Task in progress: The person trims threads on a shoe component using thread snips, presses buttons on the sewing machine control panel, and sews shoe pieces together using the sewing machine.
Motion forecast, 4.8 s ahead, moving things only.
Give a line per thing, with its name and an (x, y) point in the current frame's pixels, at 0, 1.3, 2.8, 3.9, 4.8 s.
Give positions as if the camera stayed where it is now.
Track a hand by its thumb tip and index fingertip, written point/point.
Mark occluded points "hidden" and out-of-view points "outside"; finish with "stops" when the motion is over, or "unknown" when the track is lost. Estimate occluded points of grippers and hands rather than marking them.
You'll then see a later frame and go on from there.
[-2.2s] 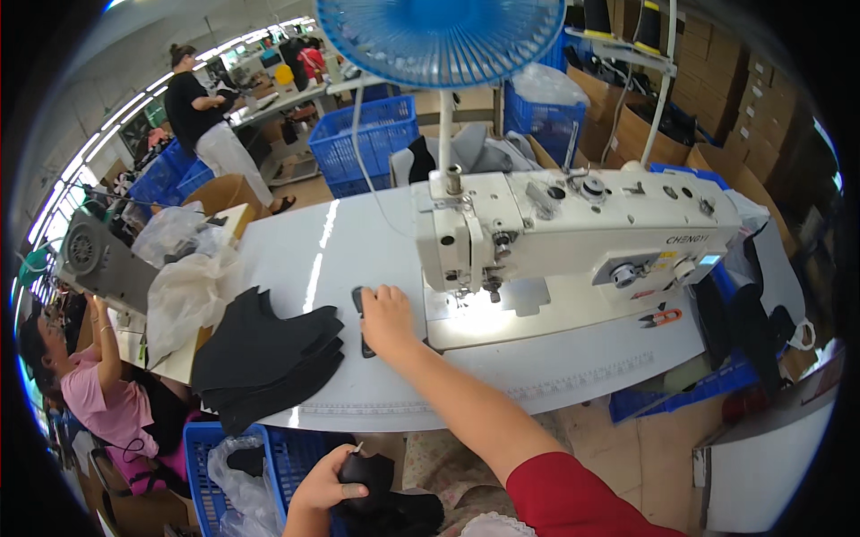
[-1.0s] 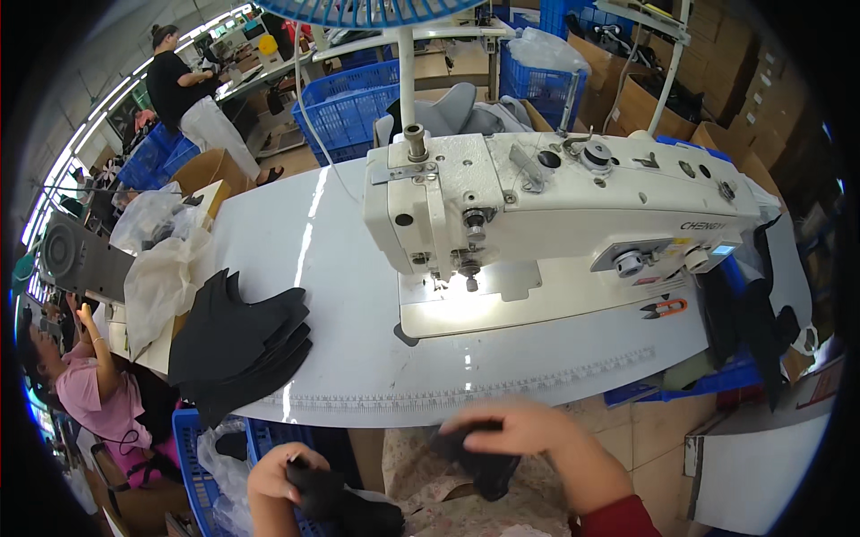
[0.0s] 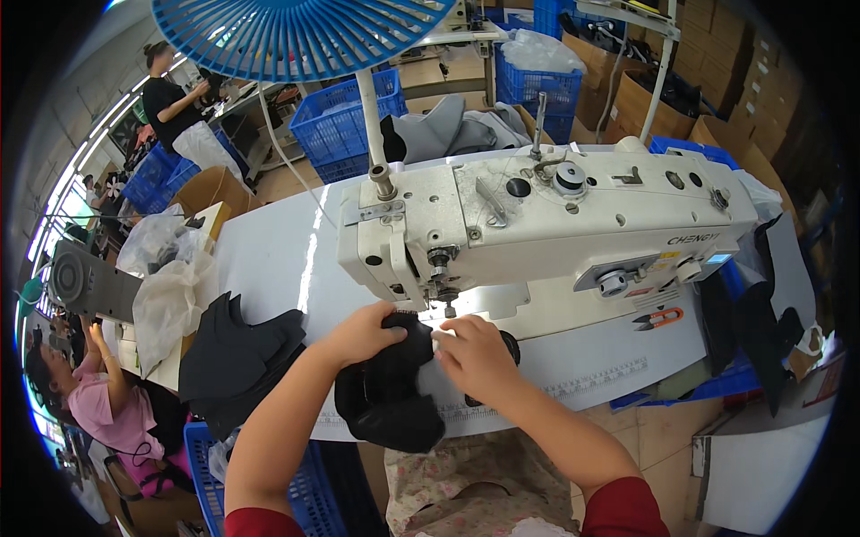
black shoe upper: (387, 387) (392, 390) (384, 389) (378, 387) (349, 367)
small black T-shaped heel piece: (494, 354) (490, 346) (455, 362) (450, 371) (467, 355)
left hand: (402, 335)/(393, 313) (415, 345)/(407, 304) (412, 342)/(405, 304) (415, 338)/(401, 312) (376, 339)/(362, 311)
right hand: (441, 352)/(438, 337) (440, 365)/(429, 346) (460, 357)/(452, 332) (454, 367)/(445, 339) (674, 293)/(681, 294)

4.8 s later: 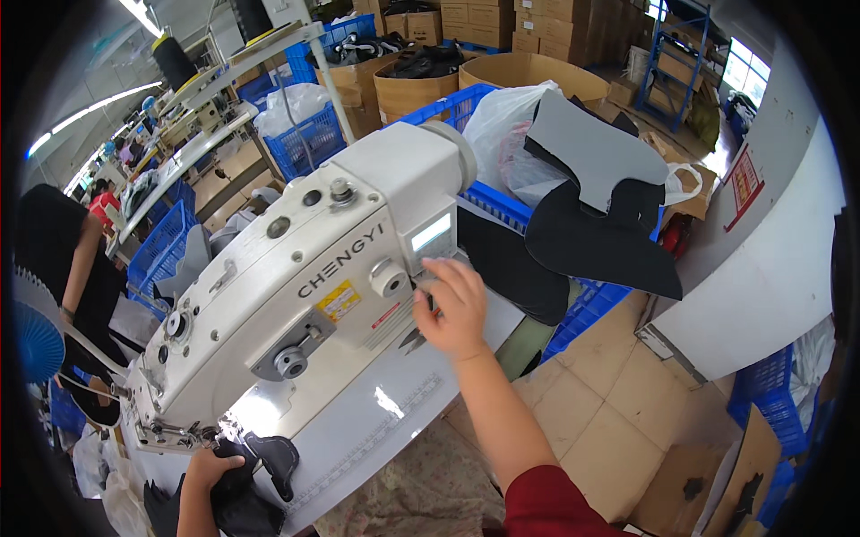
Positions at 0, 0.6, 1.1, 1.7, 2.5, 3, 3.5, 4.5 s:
left hand: (241, 467)/(225, 450) (236, 466)/(221, 449) (239, 465)/(224, 446) (239, 465)/(226, 450) (238, 465)/(226, 449) (254, 457)/(237, 435) (253, 458)/(235, 431) (244, 466)/(229, 449)
right hand: (422, 294)/(429, 290) (422, 293)/(429, 288) (418, 296)/(425, 289) (416, 297)/(422, 288) (417, 299)/(421, 287) (435, 286)/(437, 267) (429, 292)/(433, 270) (421, 298)/(420, 276)

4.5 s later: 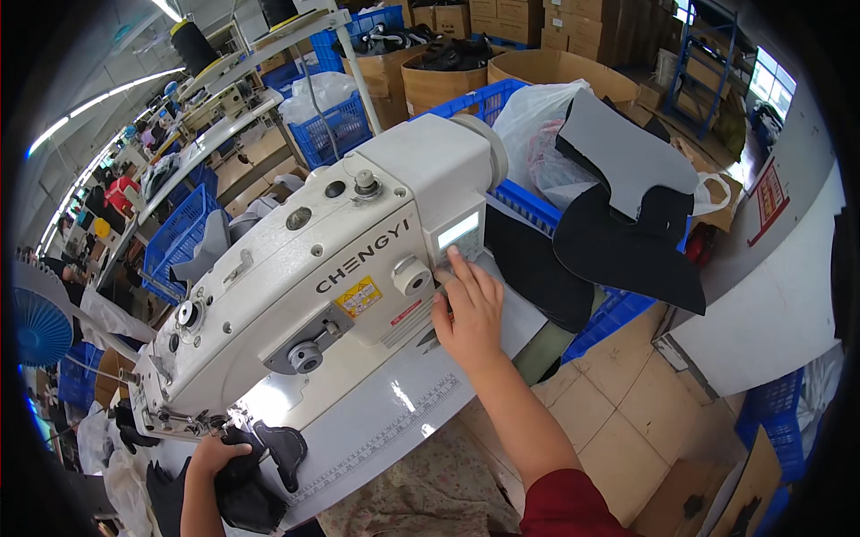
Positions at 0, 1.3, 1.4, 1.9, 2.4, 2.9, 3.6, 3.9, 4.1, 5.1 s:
right hand: (443, 297)/(443, 274) (447, 290)/(451, 267) (448, 287)/(452, 266) (447, 287)/(451, 265) stops

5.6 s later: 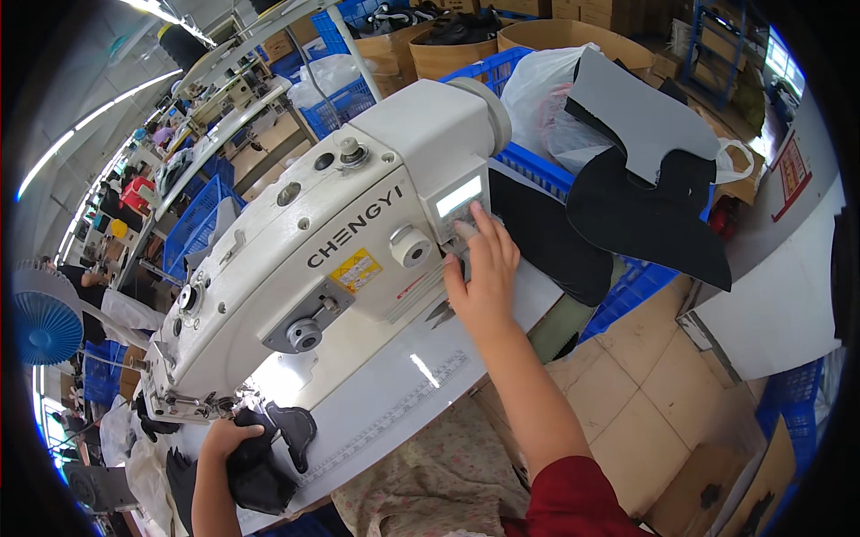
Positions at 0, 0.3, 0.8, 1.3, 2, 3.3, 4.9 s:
right hand: (455, 258)/(460, 228) (454, 258)/(460, 230) (457, 261)/(459, 246) (443, 271)/(438, 249) (462, 249)/(470, 230) (459, 251)/(468, 231) (443, 268)/(438, 247)

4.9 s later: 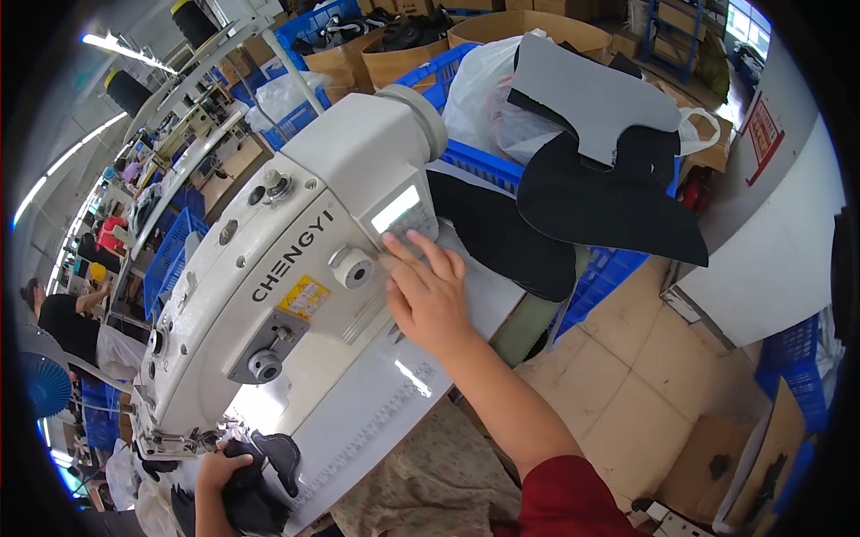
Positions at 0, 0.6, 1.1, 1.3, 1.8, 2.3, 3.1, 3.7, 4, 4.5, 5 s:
right hand: (397, 282)/(389, 262) (415, 285)/(409, 278) (418, 287)/(410, 282) (420, 285)/(411, 282) (420, 286)/(411, 283) (308, 492)/(295, 487) (443, 276)/(442, 268) (415, 269)/(425, 255) (411, 269)/(423, 253) (406, 269)/(420, 250) (414, 268)/(426, 247)

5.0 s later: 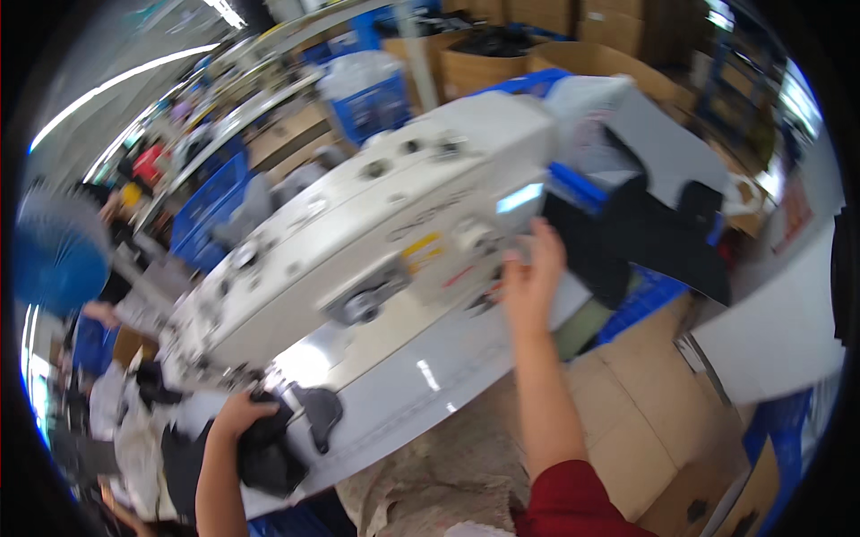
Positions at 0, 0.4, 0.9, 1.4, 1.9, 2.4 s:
black shoe upper: (269, 450) (286, 452) (297, 453) stops
small black T-shaped heel piece: (320, 411) (318, 404) (335, 421) stops
left hand: (275, 412)/(263, 396) (289, 409)/(278, 383) (300, 408)/(291, 386) stops
right hand: (512, 253)/(524, 238) (332, 431)/(318, 417) (326, 414)/(308, 397) (329, 417)/(304, 402) (330, 419)/(313, 401) (327, 420)/(311, 399)

